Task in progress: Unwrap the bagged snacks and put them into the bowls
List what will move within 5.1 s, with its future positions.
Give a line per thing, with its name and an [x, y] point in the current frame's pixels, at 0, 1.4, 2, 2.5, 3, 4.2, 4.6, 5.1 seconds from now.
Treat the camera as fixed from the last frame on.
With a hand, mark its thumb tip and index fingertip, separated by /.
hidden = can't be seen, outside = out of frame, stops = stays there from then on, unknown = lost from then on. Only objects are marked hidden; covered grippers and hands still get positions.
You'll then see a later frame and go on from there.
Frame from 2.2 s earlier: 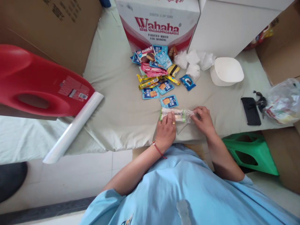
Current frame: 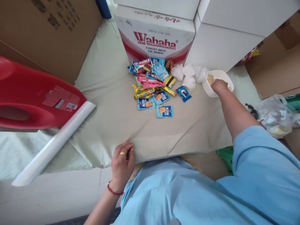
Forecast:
clear plastic wrap sheet: [188, 70] [190, 106] [172, 131] [175, 131] [171, 135] [179, 134] [175, 130] [176, 131]
left hand: [132, 150]/[134, 146] [144, 143]/[148, 142] [167, 132]/[167, 134] [162, 133]/[160, 133] [167, 136]/[167, 137] [153, 131]/[149, 134] [180, 142]/[176, 145] [165, 138]/[161, 140]
right hand: [211, 80]/[211, 84] [184, 113]/[187, 111] [183, 127]/[178, 128] [184, 129]/[184, 132] [176, 128]/[177, 133] [189, 121]/[189, 127] [191, 123]/[188, 129] [188, 123]/[187, 127]

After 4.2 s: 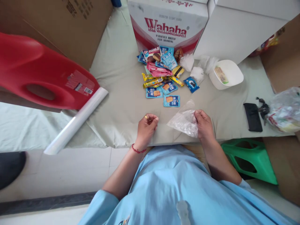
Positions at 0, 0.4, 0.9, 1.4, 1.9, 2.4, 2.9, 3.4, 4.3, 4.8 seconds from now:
clear plastic wrap sheet: [185, 122] [182, 117] [182, 119] [181, 118] [174, 120] [163, 119] [167, 121] [167, 121] [167, 124] [175, 123]
left hand: [160, 117]/[156, 120] [186, 128]/[181, 132] [172, 124]/[167, 127] [182, 117]/[176, 120] [158, 111]/[153, 113] [148, 109]/[143, 112] [144, 105]/[143, 113] [156, 114]/[149, 113] [161, 122]/[164, 118] [161, 117]/[159, 104]
right hand: [195, 109]/[195, 116] [198, 111]/[194, 117] [194, 112]/[193, 116] [191, 119]/[188, 121] [191, 124]/[189, 122] [179, 128]/[179, 127] [197, 110]/[196, 111] [178, 106]/[187, 96] [181, 108]/[181, 99] [189, 118]/[189, 105]

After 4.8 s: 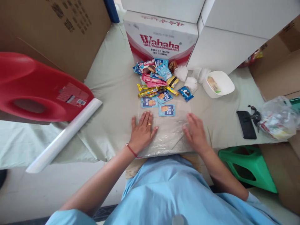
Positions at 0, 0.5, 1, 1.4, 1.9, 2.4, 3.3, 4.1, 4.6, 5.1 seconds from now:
clear plastic wrap sheet: [170, 133] [166, 134] [166, 134] [166, 134] [166, 134] [166, 134] [166, 134] [166, 134] [164, 135] [159, 125]
pink snack packet: [153, 81] [153, 81] [150, 81] [150, 82] [166, 100] [178, 115] [159, 124] [161, 127] [163, 126] [163, 126]
left hand: [156, 127]/[154, 113] [152, 127]/[148, 113] [151, 128]/[148, 115] [151, 128]/[148, 115] [152, 128]/[149, 115] [151, 127]/[148, 115] [149, 126]/[149, 115] [147, 131]/[143, 118] [141, 159]/[147, 154] [132, 120]/[134, 129]
right hand: [184, 128]/[184, 115] [197, 117]/[194, 114] [150, 75]/[153, 76] [150, 91]/[145, 77] [170, 101]/[166, 98] [180, 116]/[175, 107] [161, 131]/[155, 118] [162, 133]/[155, 119] [186, 149]/[182, 148] [179, 116]/[179, 120]

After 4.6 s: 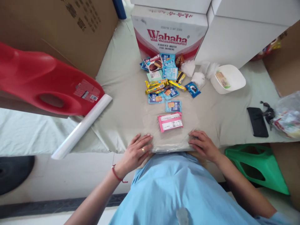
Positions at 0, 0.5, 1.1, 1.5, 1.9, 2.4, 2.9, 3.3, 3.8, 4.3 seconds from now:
clear plastic wrap sheet: [171, 130] [165, 121] [169, 118] [169, 116] [169, 115] [160, 116] [166, 120] [171, 120] [179, 118] [179, 124]
left hand: [149, 151]/[154, 148] [140, 115]/[142, 124] [170, 121]/[173, 117] [169, 122]/[174, 117] [170, 122]/[174, 117] [169, 122]/[172, 121] [135, 114]/[139, 111] [155, 120]/[151, 118] [171, 123]/[172, 121] [174, 132]/[172, 119]
right hand: [192, 145]/[189, 143] [186, 112]/[186, 116] [186, 111]/[187, 114] [168, 100]/[168, 96] [165, 101]/[164, 98] [170, 117]/[166, 116] [171, 126]/[162, 125] [170, 132]/[164, 126] [174, 133]/[168, 130] [197, 119]/[198, 116]

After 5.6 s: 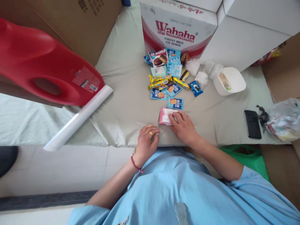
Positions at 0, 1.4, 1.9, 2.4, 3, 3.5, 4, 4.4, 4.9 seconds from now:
clear plastic wrap sheet: [167, 116] [177, 121] [237, 75] [234, 78] [230, 82] stops
pink snack packet: [168, 116] [177, 121] [237, 75] [234, 78] [230, 82] stops
clear plastic wrap sheet: [202, 79] [202, 79] [202, 79] [202, 79] [200, 77] [209, 89] [182, 121] [180, 124] [181, 115]
left hand: [156, 133]/[161, 133] [177, 122]/[173, 117] [156, 128]/[156, 124] [160, 130]/[166, 127] [161, 131]/[166, 129] [160, 129]/[165, 127] [175, 124]/[175, 127] [164, 119]/[160, 121] [173, 120]/[168, 124]
right hand: [171, 126]/[167, 116] [184, 121]/[179, 115] [250, 63]/[246, 75] unknown

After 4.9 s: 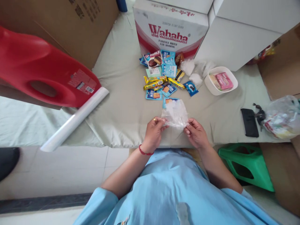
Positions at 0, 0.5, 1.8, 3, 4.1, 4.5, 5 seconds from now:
clear plastic wrap sheet: [175, 114] [171, 120] [169, 114] [172, 116] [173, 126] [175, 127] [178, 130]
left hand: [168, 120]/[163, 124] [166, 121]/[161, 124] [153, 122]/[147, 117] [149, 110]/[151, 115] [151, 123]/[141, 111] [164, 116]/[165, 111] [166, 122]/[162, 108]
right hand: [185, 125]/[186, 125] [178, 124]/[181, 123] [199, 117]/[200, 120] [203, 117]/[204, 120] [193, 120]/[195, 117] [194, 120]/[193, 118] [197, 116]/[196, 108]

